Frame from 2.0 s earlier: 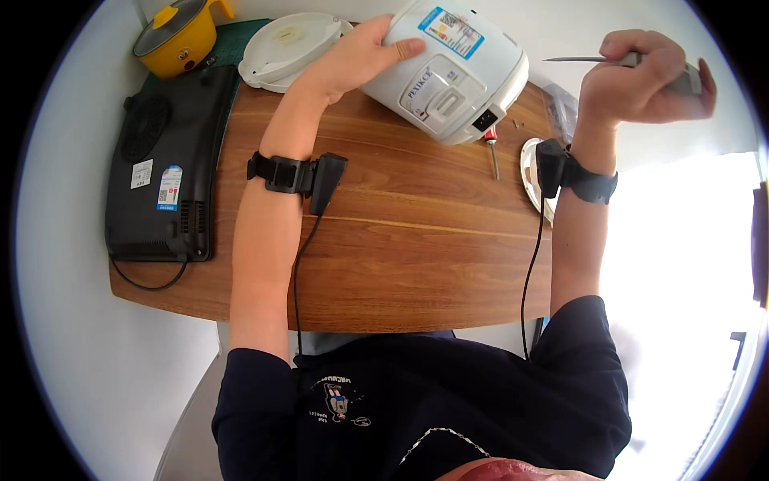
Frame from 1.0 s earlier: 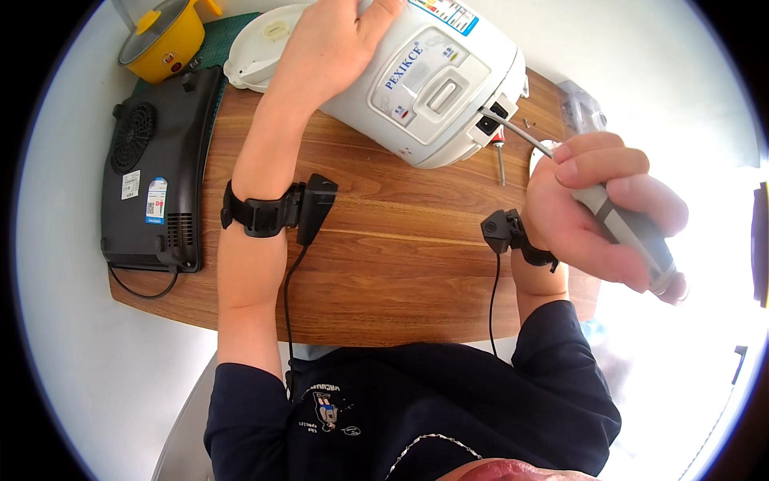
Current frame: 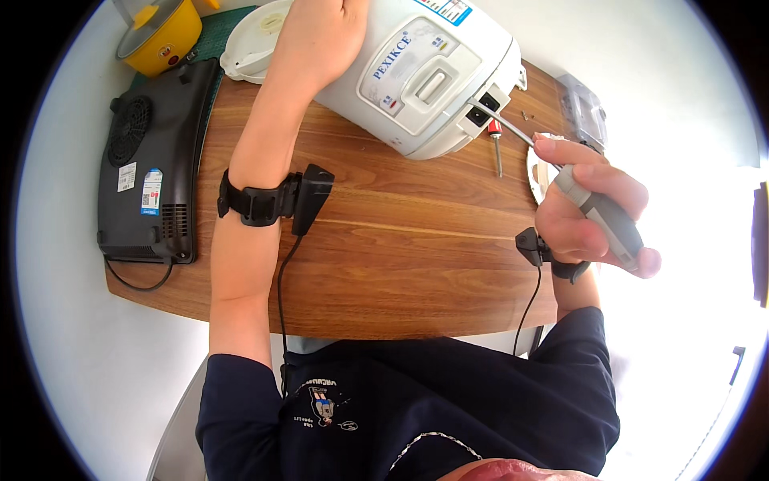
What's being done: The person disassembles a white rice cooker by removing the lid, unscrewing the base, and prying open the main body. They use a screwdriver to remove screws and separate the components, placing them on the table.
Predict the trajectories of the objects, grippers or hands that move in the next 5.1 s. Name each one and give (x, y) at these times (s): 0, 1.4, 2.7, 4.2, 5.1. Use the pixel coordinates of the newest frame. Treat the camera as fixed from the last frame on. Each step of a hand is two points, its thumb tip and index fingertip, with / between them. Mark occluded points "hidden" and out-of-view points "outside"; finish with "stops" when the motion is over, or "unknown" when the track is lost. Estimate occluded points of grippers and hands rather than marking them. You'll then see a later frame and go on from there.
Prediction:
white rice cooker: (421, 70) (417, 68) (425, 63) (441, 47) (413, 51)
gray-handled screwdriver: (568, 183) (527, 75) (558, 208) (548, 158) (406, 55)
left hand: outside outside outside outside/(355, 8) outside

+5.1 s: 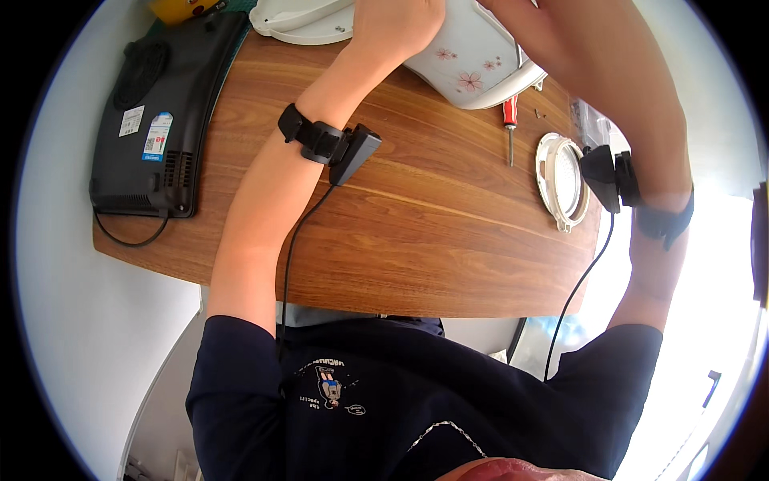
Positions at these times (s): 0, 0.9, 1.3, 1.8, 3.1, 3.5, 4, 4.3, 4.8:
white rice cooker: (466, 46) (492, 41) (488, 40) (493, 42) (499, 47) (499, 46) (499, 45) (497, 45) (488, 45)
gray-handled screwdriver: (518, 51) (602, 115) (591, 157) (597, 117) (599, 100) (597, 89) (593, 81) hidden hidden
left hand: outside outside outside (495, 1)/outside (495, 5)/outside (495, 6)/(479, 0) (496, 8)/(482, 1) (492, 6)/(476, 2) (488, 6)/outside
right hand: outside (604, 128)/(655, 121) (590, 170)/(598, 144) (599, 135)/(595, 108) (611, 114)/(599, 89) (628, 124)/(634, 130) (632, 116)/(650, 138) (637, 124)/(658, 140) (605, 109)/(621, 113)

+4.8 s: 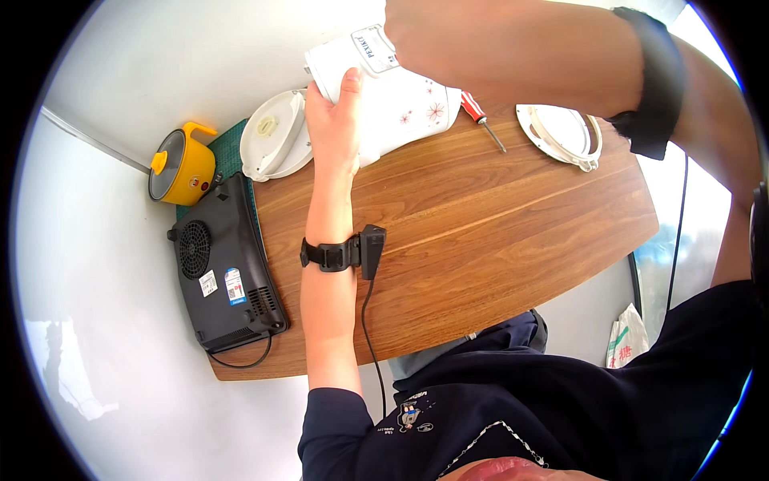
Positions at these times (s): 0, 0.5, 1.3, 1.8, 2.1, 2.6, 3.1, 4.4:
white rice cooker: (389, 89) (386, 110) (390, 85) (384, 85) (380, 77) (378, 74) (375, 73) (367, 78)
gray-handled screwdriver: hidden hidden (505, 42) (505, 84) (483, 71) (465, 67) (468, 63) (441, 32)
left hand: (355, 68)/(351, 64) (356, 66)/(354, 66) (349, 62)/(348, 65) (335, 72)/(336, 65) (336, 68)/(337, 62) (335, 64)/(344, 65) (334, 64)/(347, 75) (335, 72)/(346, 85)
right hand: (485, 58)/(495, 49) (474, 53)/(479, 45) (524, 48)/(510, 39) (512, 93)/(495, 76) (516, 82)/(489, 59) (519, 88)/(502, 73) (513, 84)/(501, 68) (495, 33)/(499, 33)

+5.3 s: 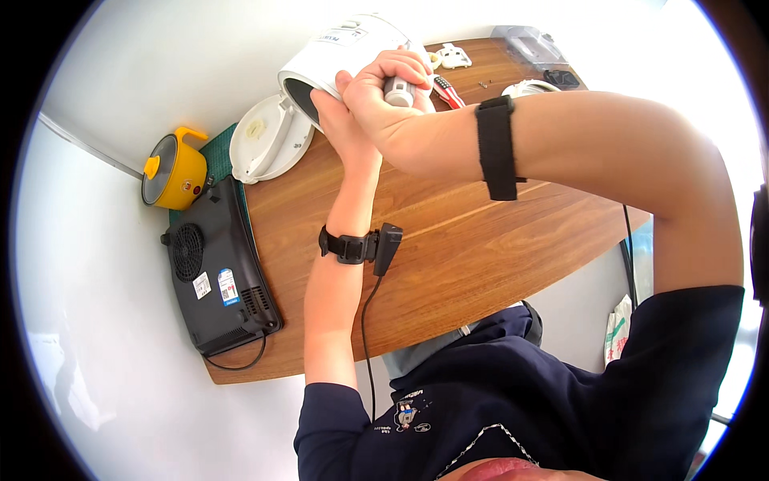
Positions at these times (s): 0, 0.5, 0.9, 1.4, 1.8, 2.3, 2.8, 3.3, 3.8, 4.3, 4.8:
white rice cooker: (346, 60) (367, 92) (363, 98) (364, 93) (366, 94) (366, 95) (362, 100) (361, 93) (366, 92) stops
gray-handled screwdriver: (400, 87) (477, 26) (470, 86) (481, 151) (487, 152) (486, 137) (481, 125) (476, 141) (466, 156) (477, 183) (466, 170)
left hand: (345, 77)/(348, 94) (317, 68)/(329, 77) (305, 79)/(310, 75) (313, 77)/(312, 68) (318, 79)/(318, 73) (330, 87)/(324, 78) (325, 93)/(320, 82) (326, 93)/(319, 82) (331, 92)/(323, 80) stops
right hand: (414, 67)/(363, 60) (477, 44)/(485, 37) (468, 97)/(453, 86) (469, 173)/(463, 147) (474, 172)/(470, 148) (481, 152)/(470, 143) (479, 135)/(464, 131) (466, 152)/(459, 148) (442, 170)/(445, 170) (465, 203)/(466, 190) (456, 190)/(448, 166)

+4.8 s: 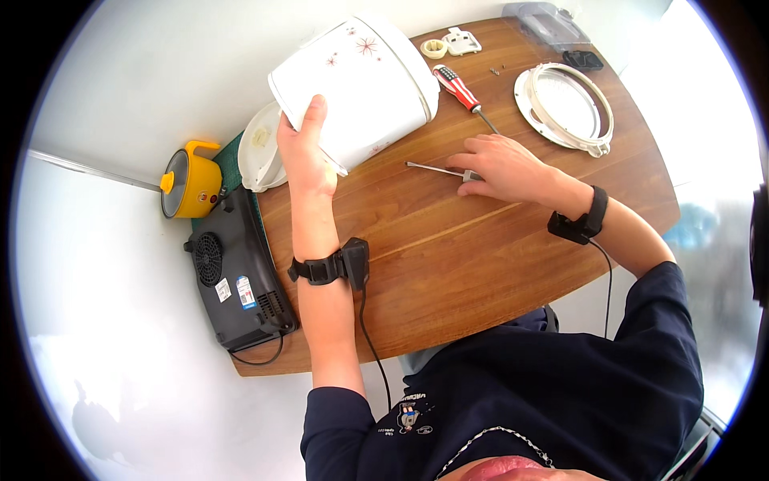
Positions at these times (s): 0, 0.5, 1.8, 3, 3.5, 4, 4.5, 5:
white rice cooker: (357, 91) (354, 89) (354, 89) (357, 92) (359, 90) (355, 90) (355, 102) (374, 97)
left hand: (318, 97)/(313, 85) (320, 101)/(316, 89) (310, 102)/(306, 87) (313, 106)/(314, 89) (316, 105)/(315, 88) (309, 102)/(310, 86) (294, 100)/(303, 90) (366, 128)/(334, 99)
right hand: (467, 189)/(458, 163) (426, 120)/(426, 66) (425, 133)/(424, 61) (442, 129)/(425, 56) (448, 125)/(422, 52) (433, 126)/(420, 51) (430, 101)/(422, 36) (434, 69)/(437, 44)

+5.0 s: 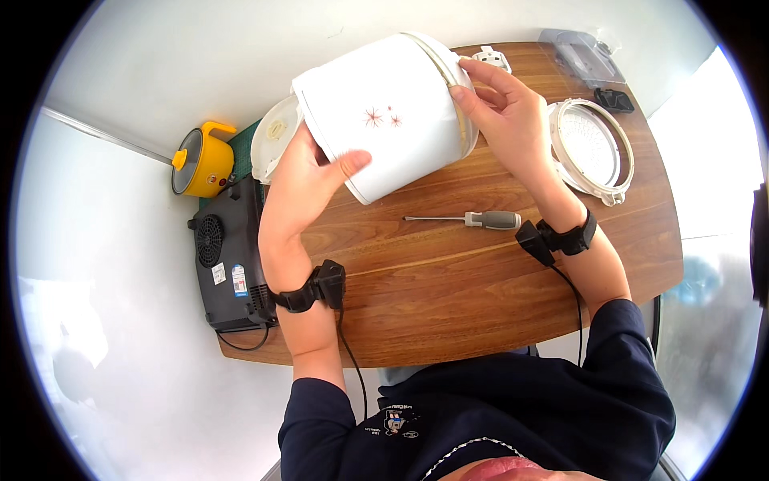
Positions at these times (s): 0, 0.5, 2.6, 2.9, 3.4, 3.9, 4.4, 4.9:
white rice cooker: (387, 114) (370, 113) (403, 107) (400, 109) (397, 107) (400, 103) (395, 103) (399, 110)
gray-handled screwdriver: (471, 219) (471, 219) (471, 219) (471, 219) (471, 219) (471, 220) (548, 171) (547, 168)
left hand: (372, 148)/(347, 109) (282, 103)/(311, 94) (336, 107)/(354, 96) (336, 109)/(356, 101) (328, 109)/(349, 100) (329, 101)/(352, 93) (327, 100)/(349, 93) (329, 100)/(357, 100)
right hand: (454, 93)/(463, 66) (433, 138)/(439, 74) (476, 88)/(489, 50) (476, 93)/(490, 43) (469, 85)/(479, 40) (487, 232)/(497, 201) (560, 185)/(556, 156) (566, 182)/(561, 151)

